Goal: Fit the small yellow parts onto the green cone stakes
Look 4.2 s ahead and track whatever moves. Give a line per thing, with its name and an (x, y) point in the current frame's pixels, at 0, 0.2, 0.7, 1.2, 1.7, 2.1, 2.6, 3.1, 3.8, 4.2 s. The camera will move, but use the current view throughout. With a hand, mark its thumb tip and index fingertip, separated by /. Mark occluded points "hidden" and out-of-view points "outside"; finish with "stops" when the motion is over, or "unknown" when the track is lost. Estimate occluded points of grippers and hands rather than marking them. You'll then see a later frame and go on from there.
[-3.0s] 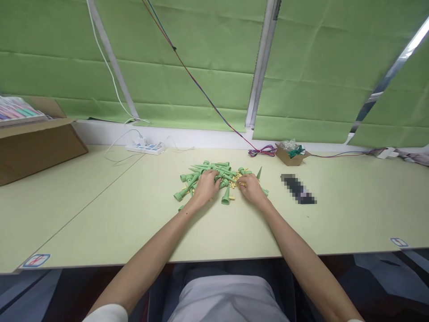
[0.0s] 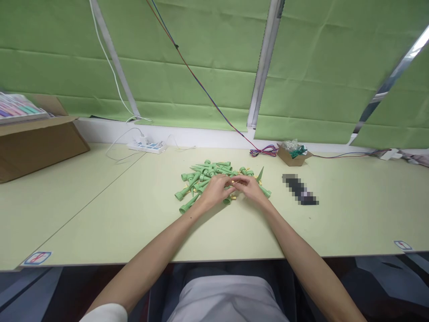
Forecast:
green cone stake: (227, 199) (227, 199) (227, 199) (227, 199) (227, 199) (227, 199) (230, 198) (232, 191) (224, 184) (224, 184)
left hand: (234, 187)/(232, 188) (233, 187)/(232, 189) (232, 182)/(235, 185) (233, 179)/(232, 187) (231, 178)/(229, 187) (232, 190)/(229, 192) (230, 198)/(229, 193) (231, 193)/(230, 187) (224, 177)/(223, 179) (225, 177)/(223, 179)
right hand: (233, 184)/(229, 182) (233, 184)/(229, 182) (234, 181)/(233, 181) (233, 178)/(235, 183) (235, 177)/(238, 183) (236, 177)/(238, 182) (237, 178)/(238, 182) (238, 177)/(239, 180) (236, 177)/(236, 182) (235, 179)/(235, 183)

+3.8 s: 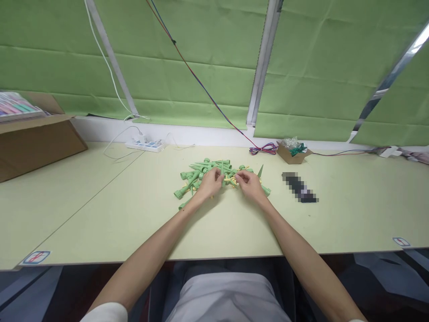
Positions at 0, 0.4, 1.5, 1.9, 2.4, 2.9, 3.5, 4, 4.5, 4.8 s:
left hand: (223, 175)/(222, 177) (224, 175)/(222, 177) (233, 177)/(223, 182) (236, 179)/(228, 183) (236, 178)/(227, 183) (236, 180)/(227, 183) (237, 180)/(227, 183) (236, 178)/(230, 179) stops

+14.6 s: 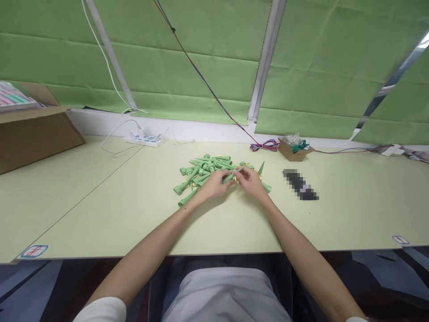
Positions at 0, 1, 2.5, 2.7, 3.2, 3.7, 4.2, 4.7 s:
green cone stake: (229, 177) (249, 178) (239, 164) (239, 164) hidden hidden hidden hidden
left hand: (235, 180)/(231, 184) (236, 184)/(234, 189) (238, 192)/(235, 197) (238, 192)/(235, 197) (229, 183)/(230, 190) (227, 182)/(228, 188) (231, 170)/(229, 173) (225, 164)/(219, 162)
right hand: (233, 172)/(234, 175) (251, 162)/(257, 172) (243, 162)/(241, 162) (246, 165)/(244, 165) (237, 174)/(235, 175) (235, 179)/(234, 182) (239, 169)/(238, 172) (231, 173)/(232, 184)

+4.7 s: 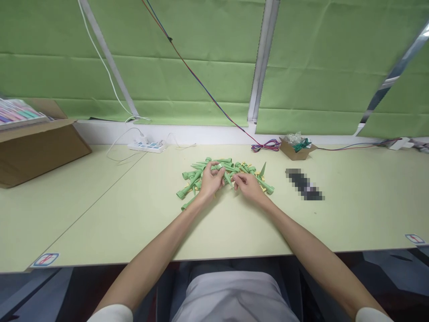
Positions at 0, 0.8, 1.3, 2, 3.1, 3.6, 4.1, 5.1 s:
green cone stake: (226, 176) (231, 204) (230, 204) (230, 202) (230, 202) (230, 202) (230, 202) (231, 187)
left hand: (226, 167)/(221, 164) (235, 193)/(230, 195) (235, 192)/(231, 194) (236, 177)/(236, 179) (235, 180)/(236, 183) (235, 186)/(231, 191) (237, 190)/(229, 195) (232, 173)/(229, 177)
right hand: (233, 175)/(234, 187) (237, 187)/(235, 186) (239, 182)/(236, 184) (238, 169)/(238, 175) (235, 176)/(238, 181) (239, 172)/(242, 176) (239, 171)/(242, 178) (235, 175)/(238, 180)

